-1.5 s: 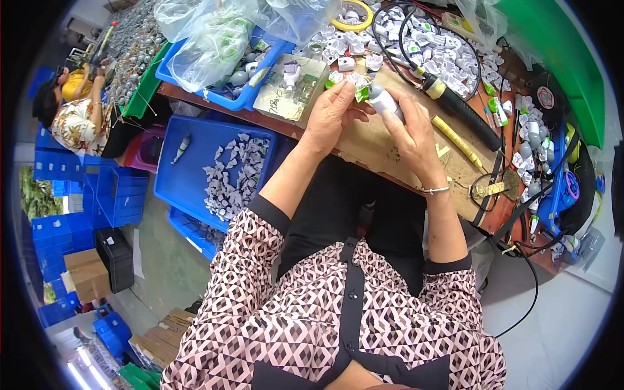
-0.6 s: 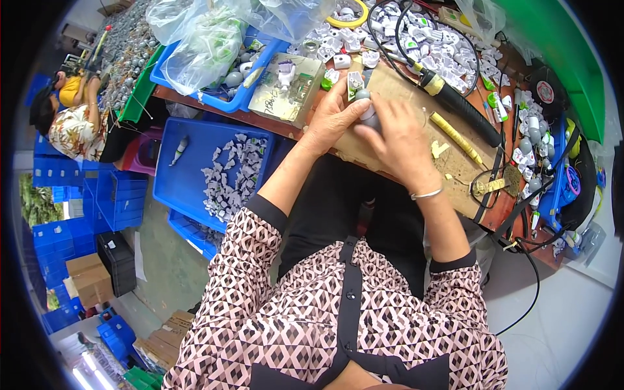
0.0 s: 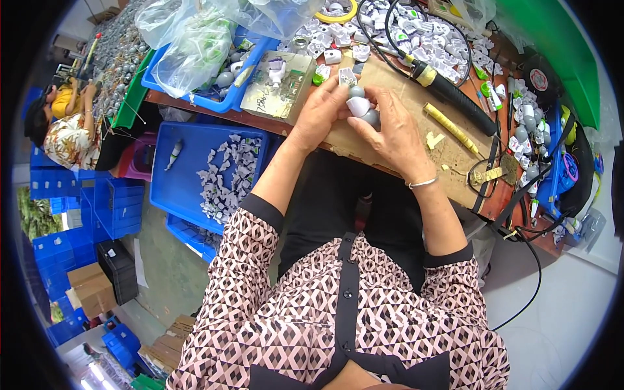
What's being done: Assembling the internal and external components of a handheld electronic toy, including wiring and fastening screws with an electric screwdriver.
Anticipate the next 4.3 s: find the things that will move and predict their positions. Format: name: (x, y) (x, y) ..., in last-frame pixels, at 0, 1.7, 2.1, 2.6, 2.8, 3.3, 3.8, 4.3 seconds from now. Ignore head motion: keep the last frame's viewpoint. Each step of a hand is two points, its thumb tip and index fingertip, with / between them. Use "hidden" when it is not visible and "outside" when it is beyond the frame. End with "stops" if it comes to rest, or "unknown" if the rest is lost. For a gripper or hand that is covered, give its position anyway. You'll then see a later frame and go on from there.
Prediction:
grey and white toy limb with green shell and wire: (358, 101) (364, 112) (359, 106) (357, 119) (353, 118) (352, 115) (350, 121) (339, 113)
left hand: (347, 90)/(358, 78) (342, 92)/(356, 85) (364, 105)/(361, 79) (366, 110)/(369, 90) (363, 107)/(369, 91) (361, 107)/(367, 91) (357, 95)/(362, 95) (346, 92)/(357, 91)
right hand: (354, 120)/(367, 95) (368, 129)/(375, 105) (363, 122)/(374, 102) (374, 93)/(377, 90) (372, 94)/(374, 89) (366, 91)/(371, 95) (363, 101)/(364, 94) (372, 113)/(356, 87)

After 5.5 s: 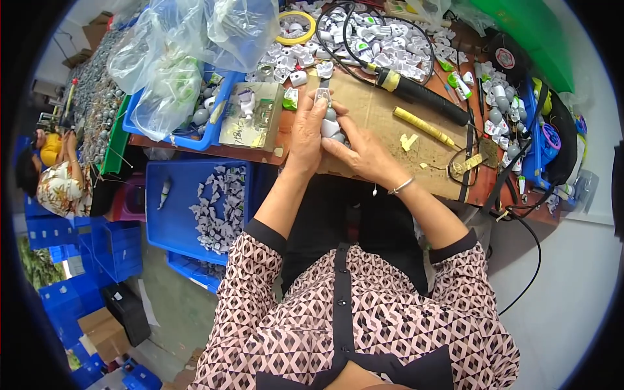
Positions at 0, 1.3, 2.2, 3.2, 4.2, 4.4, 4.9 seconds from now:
grey and white toy limb with green shell and wire: (330, 122) (334, 141) (330, 131) stops
white and purple toy hand piece: (247, 101) (277, 85) (356, 106) (358, 98) (355, 110) stops
left hand: (321, 100)/(328, 93) (330, 121)/(335, 104) (338, 123)/(336, 104) (333, 119)/(336, 105) (337, 123)/(336, 95) stops
right hand: (329, 143)/(335, 124) (277, 82)/(282, 79) (345, 98)/(348, 98) (350, 104)/(349, 95) (334, 111)/(340, 114) stops

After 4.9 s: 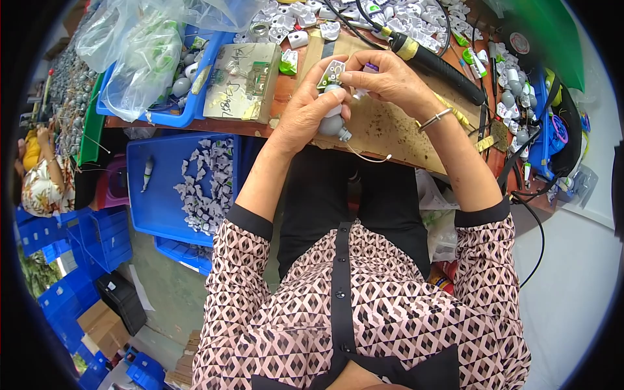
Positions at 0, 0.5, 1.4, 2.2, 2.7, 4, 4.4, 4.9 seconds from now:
grey and white toy limb with green shell and wire: (332, 101) (333, 101) (332, 105) (338, 110) (338, 109) (345, 109) (339, 100) (344, 97)
white and purple toy hand piece: (368, 76) (369, 75) (370, 80) (358, 58) (359, 56) (241, 57) (221, 80) (221, 80)
left hand: (344, 89)/(344, 59) (345, 91)/(348, 62) (340, 82)/(350, 67) (344, 86)/(349, 88) (343, 86)/(347, 88) (350, 101)/(353, 76) (343, 94)/(346, 72) (349, 91)/(352, 72)
right hand: (341, 75)/(350, 82) (343, 75)/(351, 81) (354, 78)/(352, 81) (344, 65)/(346, 53) (341, 67)/(338, 57) (243, 51)/(240, 45) (277, 13)/(283, 8) (388, 10)/(371, 3)

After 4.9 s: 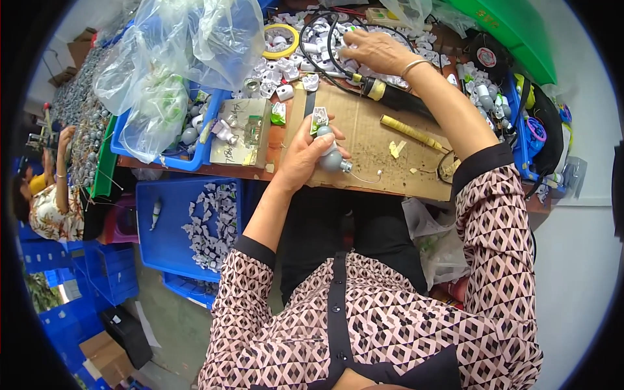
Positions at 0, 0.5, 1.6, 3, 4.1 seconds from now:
white and purple toy hand piece: hidden (387, 45) (357, 118) (352, 114) (355, 112)
left hand: (330, 135)/(332, 117) (335, 136)/(335, 117) (339, 139)/(341, 121) (344, 145)/(343, 123) (339, 144)/(344, 127)
right hand: (360, 54)/(345, 50) (394, 42)/(379, 42) (341, 123)/(342, 122) (338, 126)/(346, 127) (338, 124)/(339, 118)

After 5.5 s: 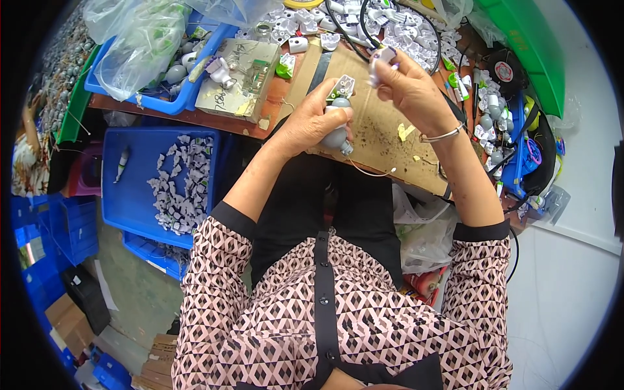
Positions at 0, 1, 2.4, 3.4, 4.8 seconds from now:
white and purple toy hand piece: (381, 62) (376, 95) hidden (364, 92) (356, 78)
left hand: (352, 112)/(354, 89) (351, 116)/(355, 98) (346, 99)/(353, 104) stops
right hand: (380, 65)/(373, 67) (350, 97)/(359, 106) (362, 93)/(362, 86) (358, 96)/(360, 87) (349, 81)/(356, 68)

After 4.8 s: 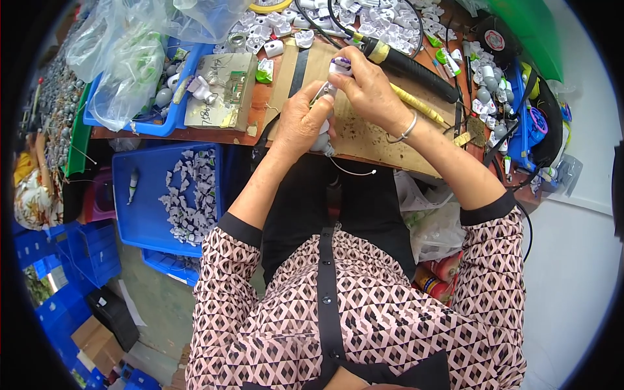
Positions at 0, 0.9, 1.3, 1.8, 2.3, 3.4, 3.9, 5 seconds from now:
grey and white toy limb with green shell and wire: (323, 119) (317, 108) (319, 109) (317, 108) (314, 109) (317, 109) (318, 110) (308, 110)
white and purple toy hand piece: (338, 70) (324, 59) (327, 58) (325, 58) (320, 57) (324, 73) hidden (316, 61)
left hand: (331, 97)/(338, 98) (315, 84)/(329, 85) (332, 108)/(330, 82) (331, 106)/(330, 85) (328, 105)/(326, 82) (329, 106)/(331, 87) (332, 108)/(334, 88) (311, 87)/(318, 88)
right hand: (331, 75)/(336, 60) (326, 87)/(318, 81) (325, 86)/(317, 80) (322, 86)/(318, 80) (318, 83)/(317, 84) (332, 80)/(302, 42) (323, 70)/(313, 61) (433, 31)/(435, 26)

